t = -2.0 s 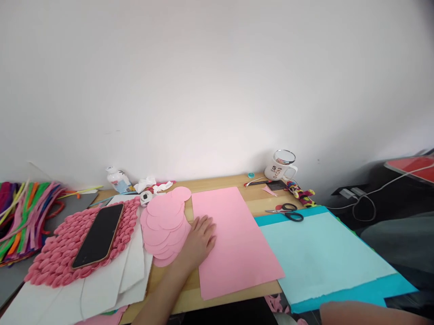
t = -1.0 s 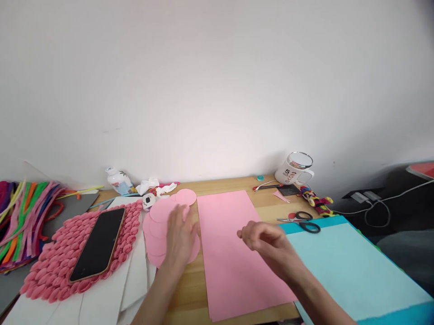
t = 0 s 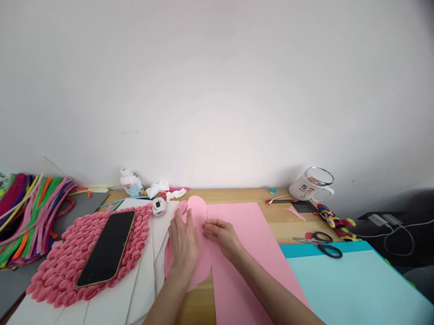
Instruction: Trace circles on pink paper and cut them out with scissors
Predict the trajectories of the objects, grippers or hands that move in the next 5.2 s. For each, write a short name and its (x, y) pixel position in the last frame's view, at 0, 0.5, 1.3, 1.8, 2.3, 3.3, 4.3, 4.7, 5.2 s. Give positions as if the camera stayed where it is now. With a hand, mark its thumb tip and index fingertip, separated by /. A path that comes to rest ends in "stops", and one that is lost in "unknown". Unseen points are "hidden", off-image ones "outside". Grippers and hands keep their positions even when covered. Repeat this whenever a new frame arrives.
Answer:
pile of pink paper circles: (191, 242) (194, 243) (186, 243) (185, 242) (185, 242) (170, 249) stops
metal ring: hidden hidden hidden hidden hidden hidden (210, 221) (231, 218) (231, 218)
small pencil lead: hidden hidden hidden hidden hidden hidden (248, 224) (254, 225) (267, 225)
left hand: (190, 227)/(191, 210) (189, 219)/(183, 203) (175, 212)/(180, 201) (181, 215)/(193, 205) (181, 213)/(192, 192) (146, 206)/(148, 199) (203, 221)/(206, 218) (221, 216)/(225, 211) (219, 219)/(214, 207)
right hand: (206, 225)/(207, 224) (211, 222)/(213, 221) (211, 226)/(211, 224) (211, 227)/(211, 224) (213, 227)/(214, 225) (201, 230)/(199, 228) (249, 227)/(246, 225) (256, 230)/(253, 229) (271, 228)/(268, 228)

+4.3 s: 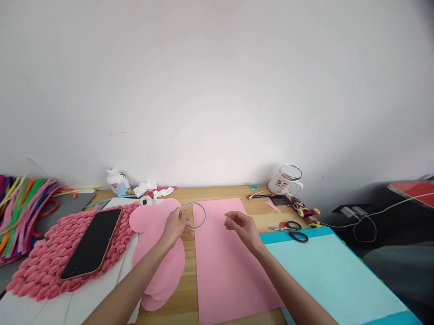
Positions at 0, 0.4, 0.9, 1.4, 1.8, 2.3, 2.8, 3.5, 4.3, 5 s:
metal ring: (193, 216) (214, 213) (213, 213) (210, 211) (207, 210) stops
small pencil lead: (226, 216) (233, 218) (244, 217) (216, 195) (215, 196) (211, 193) (209, 193) (215, 192) (205, 195) (204, 198)
left hand: (186, 216)/(189, 214) (204, 211)/(208, 207) (202, 214)/(198, 204) (212, 221)/(217, 222) (209, 222)/(213, 219) (206, 225)/(213, 217) (205, 226)/(213, 218) (221, 232)/(225, 216) (215, 223)/(216, 209) (214, 226)/(217, 209)
right hand: (226, 218)/(225, 217) (234, 221)/(232, 222) (247, 220)/(245, 220) (218, 194)/(217, 195) (216, 196)/(216, 197) (214, 195)/(210, 195) (211, 194)/(209, 193) (216, 191)/(216, 193) (207, 193)/(205, 196) (206, 194)/(204, 196)

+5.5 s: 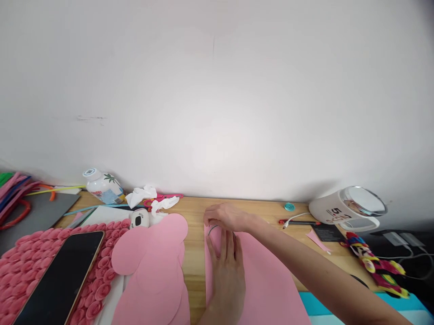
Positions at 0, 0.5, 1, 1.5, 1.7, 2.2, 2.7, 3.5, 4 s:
metal ring: (221, 240) (221, 241) (221, 241) (221, 240) (222, 239) (221, 241) (224, 244) (226, 245) (228, 249)
small pencil lead: (207, 224) (204, 225) (211, 217) (229, 222) (234, 227) (247, 230) (233, 226) (236, 234) (235, 256)
left hand: (232, 263)/(236, 237) (233, 260)/(236, 236) (231, 264)/(236, 236) (229, 264)/(236, 237) (231, 263)/(238, 237) (232, 260)/(240, 246) (245, 259)/(239, 245) (244, 261)/(237, 247) (242, 264)/(235, 250)
right hand: (213, 221)/(211, 230) (214, 222)/(211, 231) (220, 218)/(217, 224) (235, 223)/(231, 223) (239, 229)/(236, 225) (248, 229)/(249, 226) (232, 224)/(232, 221) (236, 228)/(235, 224) (234, 250)/(238, 257)

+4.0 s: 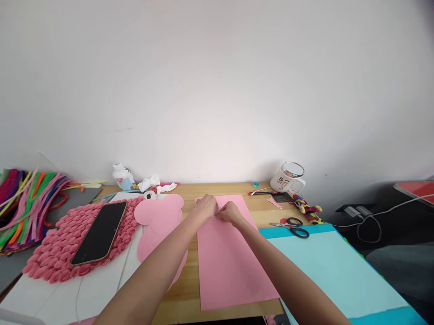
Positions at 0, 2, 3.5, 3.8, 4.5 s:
small pencil lead: (216, 215) (212, 221) (217, 215) (227, 196) (208, 217)
left hand: (218, 213)/(215, 208) (207, 216)/(214, 210) (216, 212)/(217, 206) unknown
right hand: (215, 212)/(219, 215) (220, 224)/(217, 229) (224, 220)/(219, 222) (229, 194)/(228, 200) (213, 219)/(211, 224)

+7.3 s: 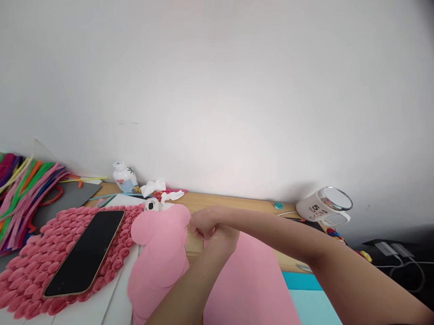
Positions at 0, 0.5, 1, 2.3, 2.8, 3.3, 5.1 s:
small pencil lead: hidden hidden (204, 219) hidden hidden (230, 215) (253, 244)

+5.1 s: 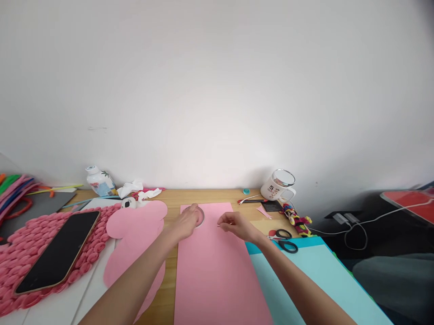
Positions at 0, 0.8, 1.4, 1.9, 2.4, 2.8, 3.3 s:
small pencil lead: (218, 225) (230, 236) (233, 222) (231, 220) (233, 217) (213, 196) (211, 198)
right hand: (220, 226)/(218, 228) (232, 233)/(232, 239) (235, 220)/(235, 223) (233, 217)/(232, 222) (236, 213)/(234, 218) (216, 195)/(214, 197) (214, 198)/(210, 199)

